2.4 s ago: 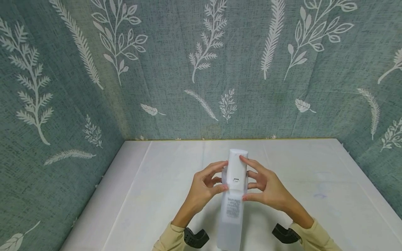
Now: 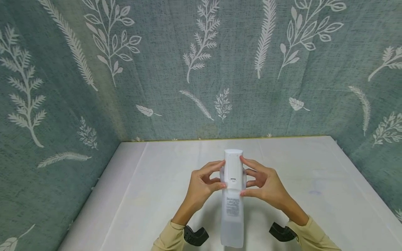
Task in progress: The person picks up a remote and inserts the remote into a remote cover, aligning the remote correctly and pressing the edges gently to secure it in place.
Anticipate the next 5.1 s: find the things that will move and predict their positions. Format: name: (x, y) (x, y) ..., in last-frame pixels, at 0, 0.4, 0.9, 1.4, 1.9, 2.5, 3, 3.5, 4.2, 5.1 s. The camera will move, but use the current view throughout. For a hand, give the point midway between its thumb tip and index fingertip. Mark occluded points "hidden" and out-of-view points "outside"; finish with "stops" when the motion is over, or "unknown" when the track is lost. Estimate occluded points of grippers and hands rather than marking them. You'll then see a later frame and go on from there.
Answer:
translucent silicone remote cover: (232, 213) (233, 212) (240, 210) (242, 211) (239, 211) (235, 210) (233, 209) (232, 207) (239, 210) (236, 211)
left hand: (221, 172) (221, 172) (225, 172) (224, 176) (229, 171) (225, 165) (225, 160) (226, 163) (225, 173) (228, 169)
right hand: (235, 175) (236, 174) (238, 162) (238, 164) (239, 164) (241, 179) (241, 181) (239, 179) (242, 164) (238, 168)

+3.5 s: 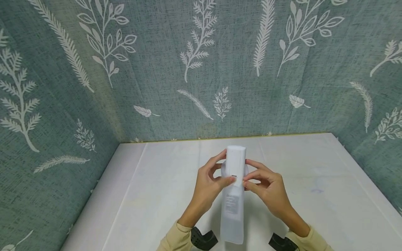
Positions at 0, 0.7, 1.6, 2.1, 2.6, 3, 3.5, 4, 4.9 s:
white remote control: (234, 183) (239, 184) (236, 186) (232, 186) (234, 188) (238, 185) (240, 190) (237, 192) (236, 189)
translucent silicone remote cover: (232, 209) (239, 212) (236, 213) (232, 214) (233, 216) (240, 213) (243, 218) (239, 219) (233, 215)
left hand: (226, 163) (225, 175) (227, 170) (222, 163) (225, 166) (223, 169) (222, 179) (226, 174) (227, 169)
right hand: (239, 180) (242, 165) (238, 169) (238, 184) (239, 182) (237, 168) (238, 165) (236, 171) (241, 185)

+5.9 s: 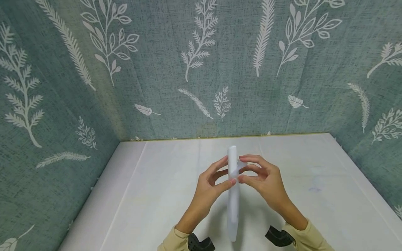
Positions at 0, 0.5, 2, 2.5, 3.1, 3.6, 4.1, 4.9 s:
left hand: (226, 167) (225, 174) (222, 172) (225, 173) (220, 175) (218, 174) (226, 170) (225, 169)
right hand: (235, 168) (237, 165) (239, 175) (240, 176) (232, 171) (232, 172) (234, 169) (242, 168)

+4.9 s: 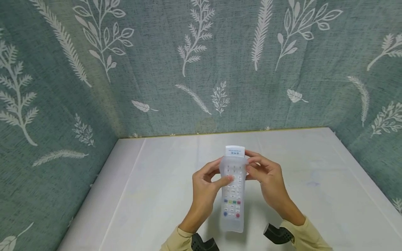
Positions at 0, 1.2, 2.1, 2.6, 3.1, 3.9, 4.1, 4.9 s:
translucent silicone remote cover: (233, 197) (232, 196) (235, 198) (238, 203) (239, 203) (232, 203) stops
right hand: (239, 164) (234, 163) (233, 159) (232, 160) (233, 162) (236, 173) (236, 173) (235, 159)

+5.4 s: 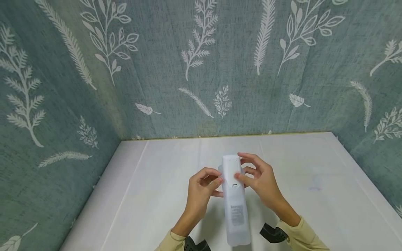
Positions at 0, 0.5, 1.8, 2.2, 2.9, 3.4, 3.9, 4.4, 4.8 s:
translucent silicone remote cover: (236, 208) (236, 208) (227, 205) (226, 204) (230, 202) stops
left hand: (217, 176) (218, 175) (219, 163) (220, 163) (220, 163) (214, 165) (215, 171) (219, 164) (220, 164)
right hand: (230, 165) (232, 166) (234, 177) (235, 178) (232, 169) (232, 160) (230, 165) (232, 164) (233, 171)

